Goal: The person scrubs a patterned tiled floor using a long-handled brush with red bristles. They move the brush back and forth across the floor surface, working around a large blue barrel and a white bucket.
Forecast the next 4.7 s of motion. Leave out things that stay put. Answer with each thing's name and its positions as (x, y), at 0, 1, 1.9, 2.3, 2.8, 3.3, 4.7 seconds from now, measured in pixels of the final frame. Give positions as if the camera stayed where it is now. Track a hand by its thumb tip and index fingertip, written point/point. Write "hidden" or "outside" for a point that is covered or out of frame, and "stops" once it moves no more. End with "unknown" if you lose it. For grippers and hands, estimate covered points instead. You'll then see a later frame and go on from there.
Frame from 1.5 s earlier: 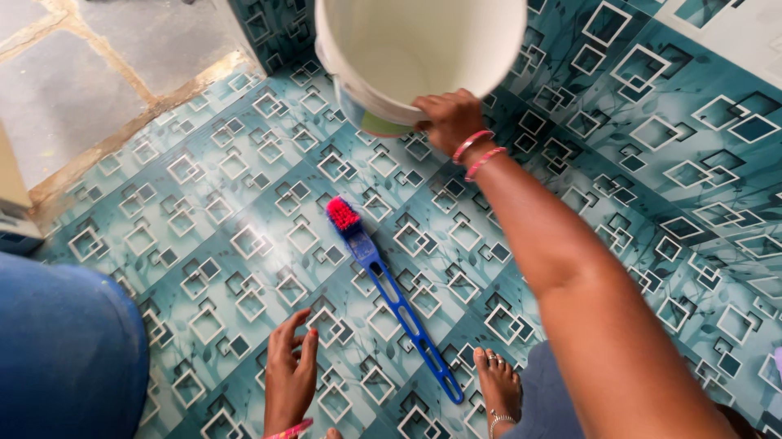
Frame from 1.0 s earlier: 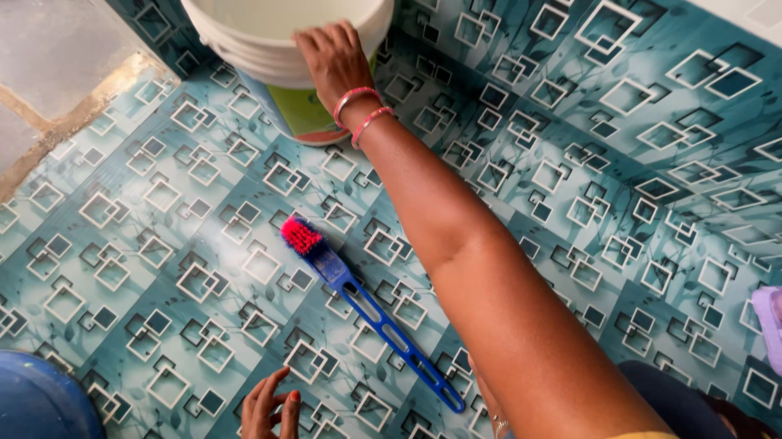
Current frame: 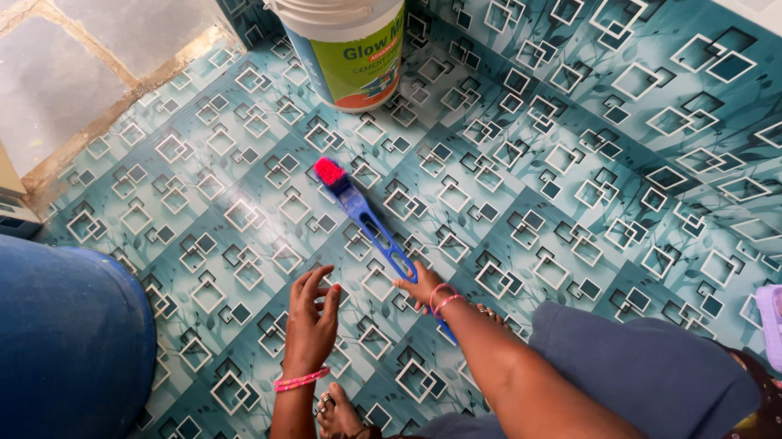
blue long-handled brush with red bristles: (380, 239) (361, 244) (314, 253) (478, 204) (363, 241) (370, 237) (410, 232)
left hand: (338, 287)/(333, 268) (325, 311)/(320, 292) (321, 309)/(312, 291) (323, 311)/(312, 290) (323, 315)/(312, 297) (328, 315)/(319, 297) (332, 310)/(323, 291)
right hand: (396, 282)/(412, 277) (390, 278)/(405, 271) (352, 274)/(366, 260) (452, 232)/(463, 245) (396, 277)/(410, 267) (393, 284)/(409, 274) (421, 285)/(436, 284)

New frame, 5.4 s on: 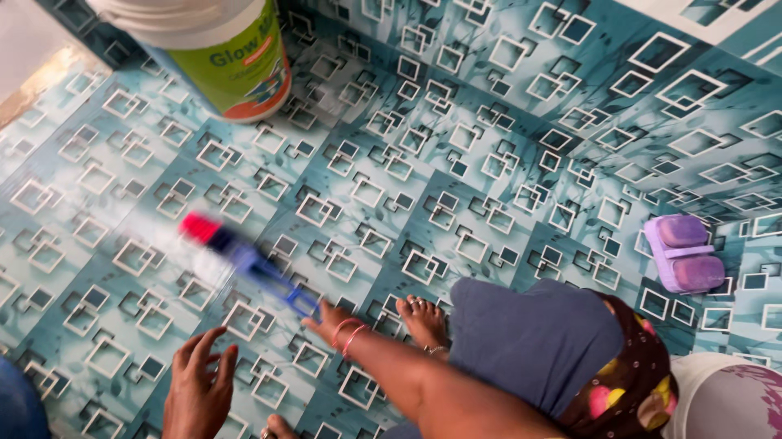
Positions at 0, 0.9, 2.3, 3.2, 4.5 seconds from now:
blue long-handled brush with red bristles: (276, 284) (445, 195) (269, 306) (255, 392) (338, 228)
left hand: (232, 349)/(221, 329) (248, 346)/(235, 324) (222, 341)/(209, 322) (178, 369)/(168, 356) (188, 375)/(176, 363)
right hand: (305, 317)/(323, 303) (421, 216)/(427, 232) (295, 339)/(316, 327) (304, 381)/(310, 354) (354, 264)/(373, 263)

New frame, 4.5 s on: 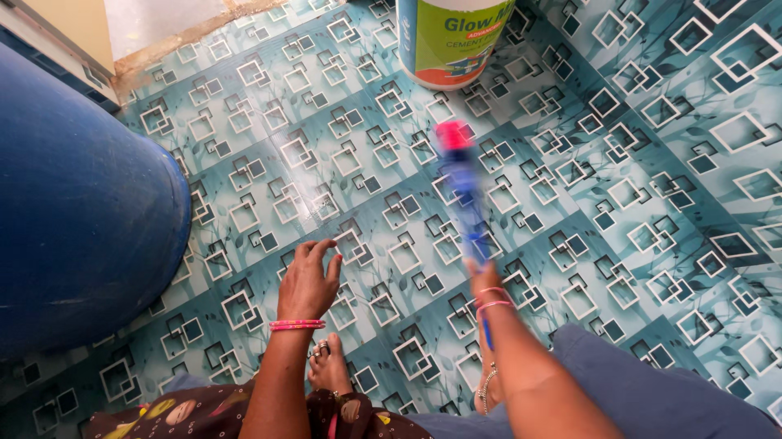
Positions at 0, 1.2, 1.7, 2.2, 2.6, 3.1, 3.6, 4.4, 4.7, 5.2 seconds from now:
blue long-handled brush with red bristles: (470, 222) (494, 210) (289, 317) (363, 248) (381, 253) (388, 246) (400, 262) (504, 227) (326, 299) (488, 207)
left hand: (337, 257)/(331, 244) (343, 275)/(335, 261) (352, 268)/(345, 255) (488, 362)/(485, 355) outside/(656, 427) unknown
right hand: (468, 259)/(481, 268) (471, 237)/(481, 253) (342, 333)/(350, 309) (406, 251)/(416, 244) (444, 245)/(435, 236) (445, 226)/(434, 217) (439, 268)/(436, 243) (471, 256)/(484, 269) (386, 336)/(401, 316) (472, 239)/(487, 251)

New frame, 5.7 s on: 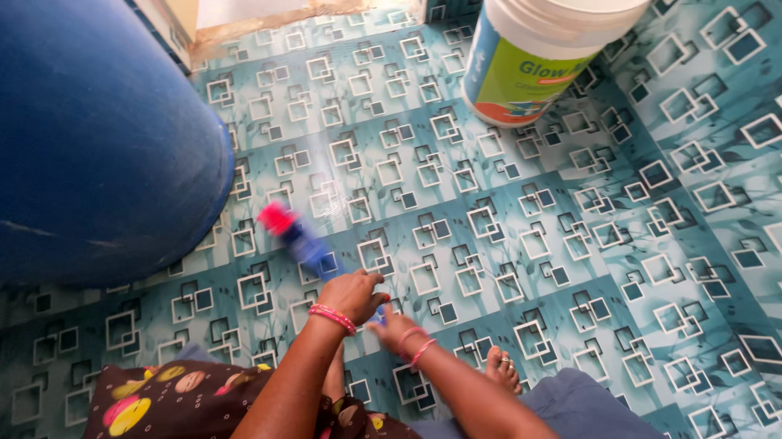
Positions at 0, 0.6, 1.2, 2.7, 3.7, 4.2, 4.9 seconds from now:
blue long-handled brush with red bristles: (332, 271) (584, 257) (325, 275) (439, 244) (386, 308) (397, 300) (500, 276)
left hand: (387, 297)/(379, 282) (392, 297)/(383, 281) (392, 303)/(384, 287) (375, 362)/(361, 358) (273, 299)/(277, 298) (290, 292)/(292, 291) (300, 297)/(301, 295)
right hand: (375, 322)/(389, 310) (548, 265)/(544, 279) (378, 321)/(392, 304) (432, 280)/(443, 287) (411, 344)/(429, 329) (401, 340)/(415, 341) (474, 298)/(476, 314)

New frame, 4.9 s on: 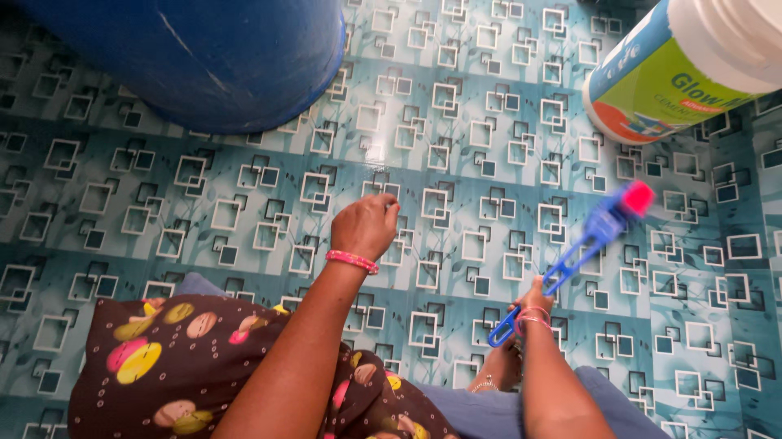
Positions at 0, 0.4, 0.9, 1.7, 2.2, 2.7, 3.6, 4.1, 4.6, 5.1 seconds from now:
blue long-handled brush with red bristles: (573, 259) (391, 248) (521, 192) (404, 196) (469, 249) (564, 283) (593, 313) (611, 360) (558, 309) (533, 268)
left hand: (395, 206)/(394, 204) (395, 206)/(393, 204) (390, 208)/(386, 203) (486, 219)/(481, 210) (513, 251)/(510, 237) (492, 274)/(493, 258) (486, 287)/(486, 274) (492, 284)/(489, 271) (504, 285)/(501, 270) (504, 283)/(502, 267)
right hand: (536, 270)/(529, 285) (402, 284)/(419, 280) (501, 220)/(511, 232) (429, 268)/(440, 268) (471, 299)/(486, 304) (535, 325)/(543, 337) (554, 329)/(549, 340) (573, 367)/(561, 376) (522, 329)/(514, 341) (518, 324)/(526, 333)

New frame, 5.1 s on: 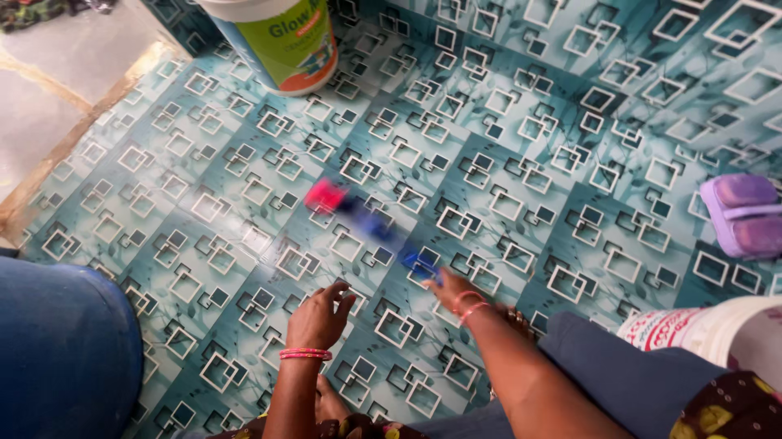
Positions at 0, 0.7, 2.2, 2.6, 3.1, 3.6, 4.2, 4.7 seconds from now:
blue long-handled brush with red bristles: (391, 240) (307, 311) (446, 202) (405, 224) (342, 283) (419, 217) (368, 224) (316, 286)
left hand: (352, 297)/(344, 287) (352, 301)/(344, 293) (334, 298)/(314, 276) (336, 298)/(317, 274) (333, 303)/(314, 281) (334, 302)/(317, 281) (326, 320)/(308, 298) (341, 330)/(325, 308)
right hand: (427, 281)/(442, 275) (376, 340)/(389, 323) (440, 232)/(456, 240) (407, 261)/(426, 262) (388, 300)/(404, 288) (415, 253)/(429, 258) (381, 258)/(398, 257) (357, 318)/(372, 304)

